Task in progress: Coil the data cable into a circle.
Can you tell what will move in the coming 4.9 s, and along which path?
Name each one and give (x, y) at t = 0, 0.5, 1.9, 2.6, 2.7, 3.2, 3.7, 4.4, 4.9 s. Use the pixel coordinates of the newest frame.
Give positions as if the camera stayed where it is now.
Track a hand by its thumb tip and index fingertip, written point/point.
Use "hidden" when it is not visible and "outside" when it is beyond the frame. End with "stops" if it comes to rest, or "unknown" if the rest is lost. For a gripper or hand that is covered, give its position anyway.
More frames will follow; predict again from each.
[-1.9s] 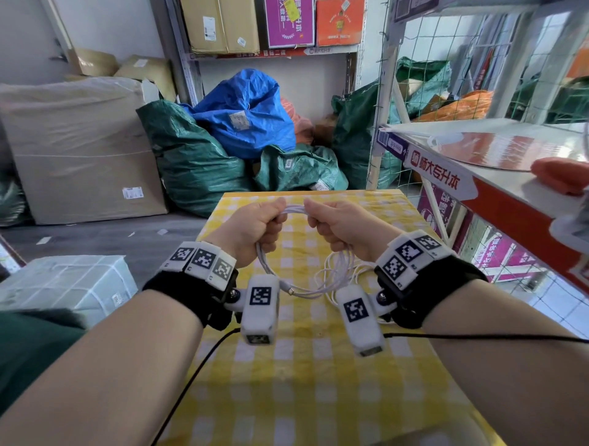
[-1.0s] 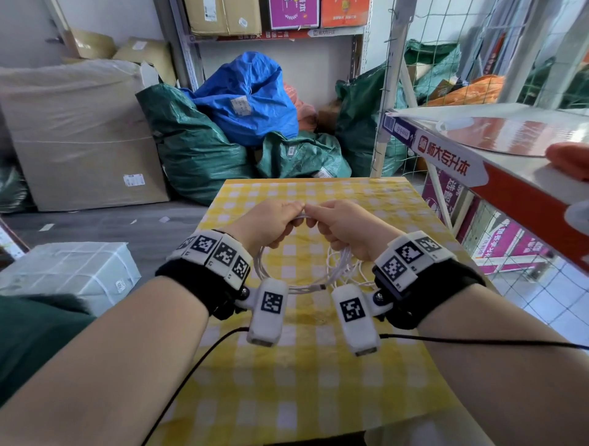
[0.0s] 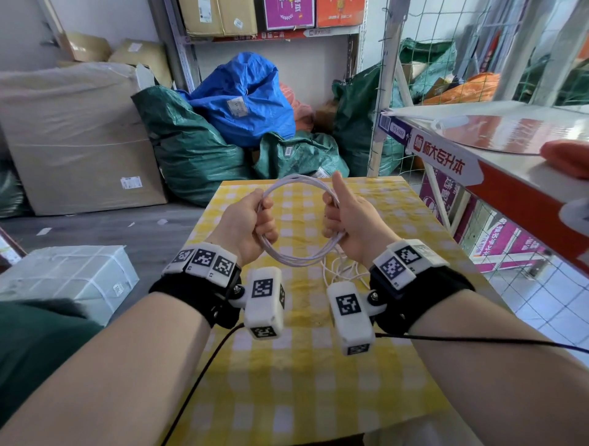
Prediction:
white data cable: (301, 223) (315, 259) (312, 252) (312, 266) (311, 273) (314, 255) (319, 241) (350, 279) (368, 274)
left hand: (260, 189)/(267, 205) (310, 202)/(309, 227) (292, 202)/(297, 223) (296, 219)/(303, 242) (300, 221)/(304, 244) (293, 208)/(296, 225) (280, 200)/(290, 214) (329, 226)/(335, 251) (352, 216)/(351, 240)
right hand: (332, 171)/(328, 202) (312, 184)/(312, 223) (305, 191)/(313, 223) (310, 210)/(318, 232) (303, 215)/(314, 238) (317, 203)/(323, 228) (337, 198)/(336, 224) (354, 218)/(362, 251) (364, 213)/(370, 245)

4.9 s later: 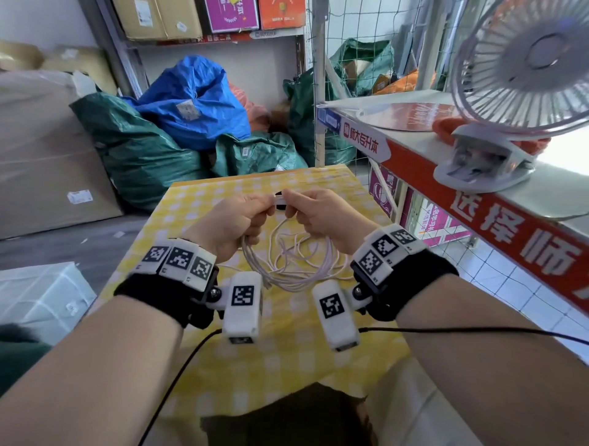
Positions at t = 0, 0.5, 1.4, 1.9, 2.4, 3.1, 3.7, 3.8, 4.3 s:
white data cable: (290, 244) (294, 224) (281, 220) (279, 232) (277, 228) (279, 218) (281, 217) stops
left hand: (272, 194)/(271, 214) (260, 186)/(266, 201) (257, 179)/(261, 196) (260, 190)/(270, 211) (255, 179)/(258, 198) (264, 210)/(264, 200) (289, 233)/(278, 245) (288, 230)/(279, 244) (283, 222)/(285, 242)
right hand: (281, 189)/(289, 217) (308, 177)/(306, 199) (290, 174)/(293, 195) (277, 185)/(284, 206) (281, 176)/(290, 200) (299, 183)/(299, 196) (305, 183)/(301, 192) stops

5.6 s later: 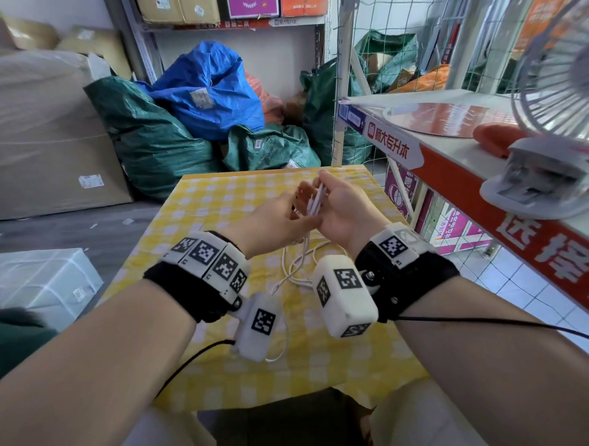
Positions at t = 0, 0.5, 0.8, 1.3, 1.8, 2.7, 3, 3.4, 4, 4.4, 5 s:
white data cable: (309, 216) (283, 195) (256, 174) (200, 170) (188, 191) (252, 235) (265, 248) (265, 264) (250, 287) (247, 288) (237, 277)
left hand: (322, 216)/(311, 198) (278, 161)/(287, 179) (232, 132)/(236, 154) (163, 140)/(163, 154) (150, 153)/(153, 172) (234, 197)/(239, 211) (243, 211)/(245, 226) (244, 232)/(242, 251) (223, 257)/(218, 272) (220, 253)/(220, 274) (205, 252)/(203, 270)
right hand: (320, 172)/(315, 184) (295, 173)/(295, 186) (259, 222)/(265, 224) (275, 226)/(278, 245) (317, 221)/(315, 224) (264, 211)/(278, 204) (277, 208)/(272, 214) (270, 227)/(266, 229) (266, 243)/(267, 261) (274, 250)/(271, 264) (286, 256)/(283, 257)

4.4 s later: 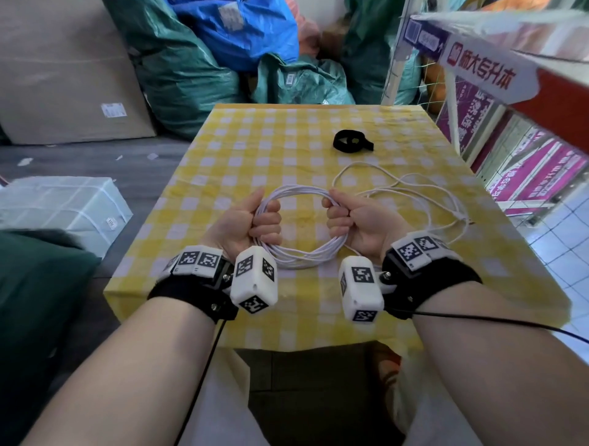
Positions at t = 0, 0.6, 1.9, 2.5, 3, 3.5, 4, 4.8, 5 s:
white data cable: (299, 227) (289, 214) (287, 217) (253, 182) (227, 154) (272, 164) (272, 154) (226, 132) (250, 138)
left hand: (272, 187)/(274, 208) (254, 184)/(255, 203) (247, 188)/(252, 204) (217, 143)/(219, 163) (203, 91)/(199, 124) (271, 106)/(273, 137) (260, 115)/(262, 130) (186, 97)/(194, 110) (205, 96)/(213, 110)
right hand: (329, 189)/(327, 204) (340, 198)/(338, 198) (383, 205)/(379, 215) (368, 173)/(366, 181) (362, 162)/(364, 182) (289, 134)/(281, 142) (287, 162)/(282, 157) (341, 183)/(333, 181) (334, 198)/(330, 194)

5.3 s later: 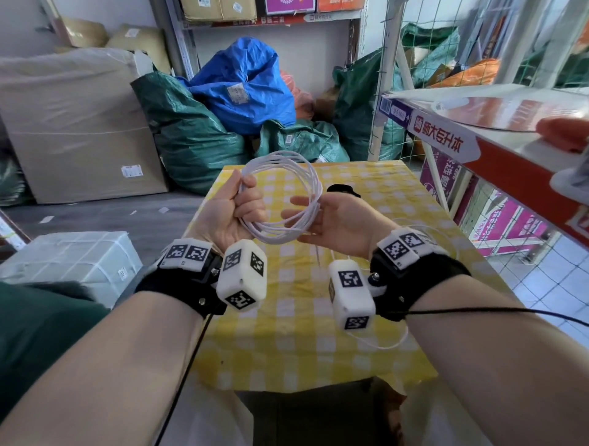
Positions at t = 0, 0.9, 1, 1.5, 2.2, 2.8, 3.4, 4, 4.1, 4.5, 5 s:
white data cable: (280, 198) (262, 203) (252, 204) (221, 203) (275, 218) (201, 201) (282, 205) (281, 206) (286, 204) (292, 212) (299, 221)
left hand: (244, 165)/(251, 181) (223, 164)/(225, 192) (213, 163)/(216, 191) (183, 164)/(183, 192) (262, 182)/(263, 202) (191, 174)/(196, 190) (275, 185)/(277, 205) (253, 173)/(261, 194) (251, 170)/(259, 191) (253, 175)/(262, 204) (271, 195)/(268, 213)
right hand: (310, 196)/(294, 207) (298, 226)/(306, 247) (307, 227)/(322, 248) (353, 220)/(371, 233) (307, 190)/(301, 194) (353, 211)/(351, 212) (303, 187)/(302, 191) (302, 203)/(318, 199) (303, 207)/(320, 206) (318, 194)/(313, 199) (318, 181)/(320, 205)

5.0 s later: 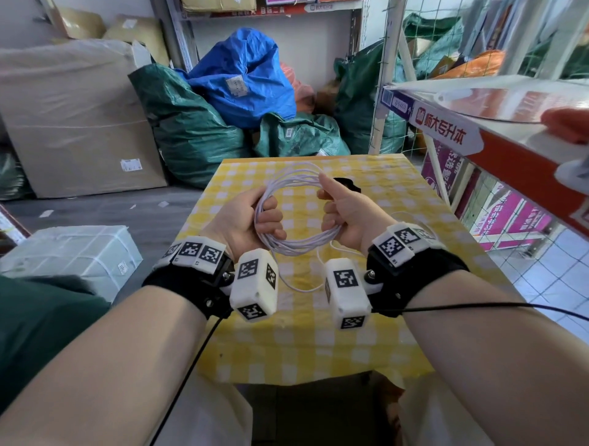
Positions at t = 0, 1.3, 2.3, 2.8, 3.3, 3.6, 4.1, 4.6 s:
white data cable: (297, 212) (312, 245) (289, 240) (302, 251) (303, 258) (310, 262) (312, 270) (309, 263)
left hand: (269, 186)/(266, 205) (289, 219)/(292, 235) (256, 217)/(262, 233) (278, 221)/(280, 240) (284, 225)/(282, 244) (292, 226)/(292, 247) (297, 227)/(297, 248) (291, 249)/(288, 224)
right hand: (317, 172)/(319, 197) (320, 227)/(324, 235) (330, 267)/(332, 258) (342, 252)/(340, 252) (360, 223)/(352, 220) (330, 224)/(312, 220) (303, 230)/(297, 242) (304, 228)/(301, 240)

